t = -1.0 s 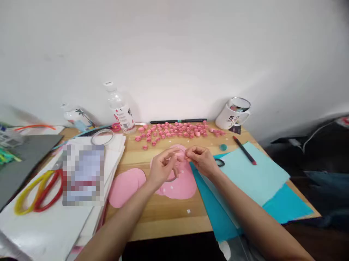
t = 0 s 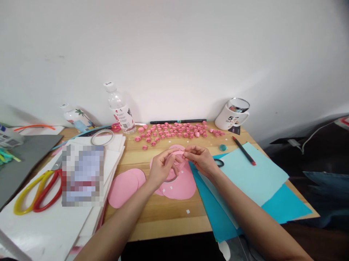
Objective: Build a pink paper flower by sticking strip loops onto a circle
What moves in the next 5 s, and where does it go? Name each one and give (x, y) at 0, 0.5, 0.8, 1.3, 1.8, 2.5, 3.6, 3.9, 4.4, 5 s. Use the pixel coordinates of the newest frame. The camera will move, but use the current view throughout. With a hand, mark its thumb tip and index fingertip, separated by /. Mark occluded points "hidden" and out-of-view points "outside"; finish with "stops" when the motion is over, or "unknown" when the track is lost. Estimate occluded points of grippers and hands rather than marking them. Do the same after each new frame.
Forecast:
right hand: (185, 154)/(186, 151) (188, 152)/(189, 152) (190, 149)/(191, 147) (191, 149)/(192, 151) (189, 149)/(189, 146) (190, 148)/(190, 147) (191, 145)/(192, 143) (191, 147)/(193, 145) (190, 148)/(190, 147) (190, 149)/(192, 148)

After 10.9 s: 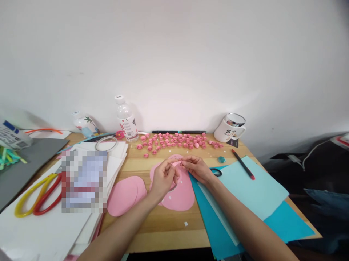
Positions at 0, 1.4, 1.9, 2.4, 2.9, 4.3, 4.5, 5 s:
pink paper spiral strip: (177, 168) (180, 174) (176, 172) (177, 172) (181, 176) (181, 173) stops

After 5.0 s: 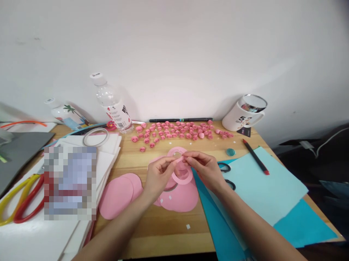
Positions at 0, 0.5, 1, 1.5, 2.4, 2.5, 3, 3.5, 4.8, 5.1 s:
left hand: (179, 163)/(181, 163) (181, 165)/(182, 165) (181, 164)/(183, 165) (180, 164)/(182, 165) (183, 166)/(184, 165) (183, 166)/(184, 167) (182, 166)/(184, 165) (180, 164)/(181, 163) (182, 163)/(181, 163) (184, 167)/(182, 167)
right hand: (188, 160)/(185, 156) (185, 164)/(188, 161) (185, 164)/(186, 160) (185, 161)/(183, 158) (186, 164)/(187, 161) (186, 165)/(189, 163) (186, 162)/(185, 159) (186, 160)/(184, 156) (185, 163)/(183, 160) (183, 168)/(187, 164)

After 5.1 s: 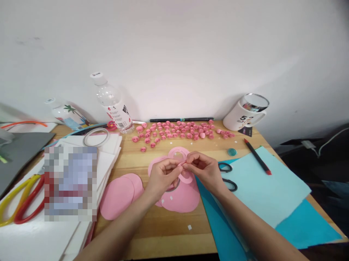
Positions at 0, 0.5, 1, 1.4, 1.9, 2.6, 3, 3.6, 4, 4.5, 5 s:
pink paper spiral strip: (185, 171) (185, 171) (184, 169) (183, 167) (183, 168) (181, 168) (182, 166) (181, 166) (179, 162) (180, 162) (183, 167)
left hand: (185, 167)/(183, 167) (184, 165)/(183, 165) (183, 164)/(183, 166) (183, 165)/(182, 164) (183, 164)/(182, 165) (181, 163)/(181, 165) (181, 165)/(183, 166) (182, 164)/(180, 167) (174, 158)/(175, 163) (179, 162)/(178, 164) (187, 171)/(179, 160)
right hand: (184, 168)/(189, 164) (185, 165)/(186, 162) (185, 164)/(184, 160) (186, 163)/(185, 161) (185, 166)/(185, 163) (185, 166)/(182, 164) (184, 167)/(185, 164) (181, 171)/(181, 165) (179, 172)/(179, 155) (187, 163)/(187, 153) (187, 163)/(187, 159)

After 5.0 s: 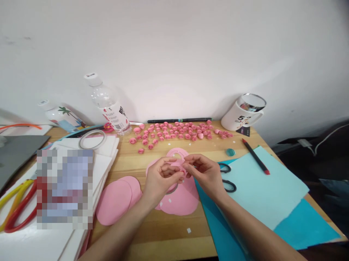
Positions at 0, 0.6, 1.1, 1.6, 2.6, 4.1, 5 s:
left hand: (186, 173)/(177, 162) (180, 168)/(178, 172) (178, 165)/(175, 171) (178, 166)/(177, 164) (178, 167)/(178, 165) (179, 170)/(185, 169) (180, 174)/(183, 164)
right hand: (185, 165)/(186, 161) (186, 170)/(187, 162) (181, 175)/(179, 175) (185, 170)/(182, 171) (183, 167)/(183, 170) (184, 170)/(180, 169) (184, 170)/(183, 173)

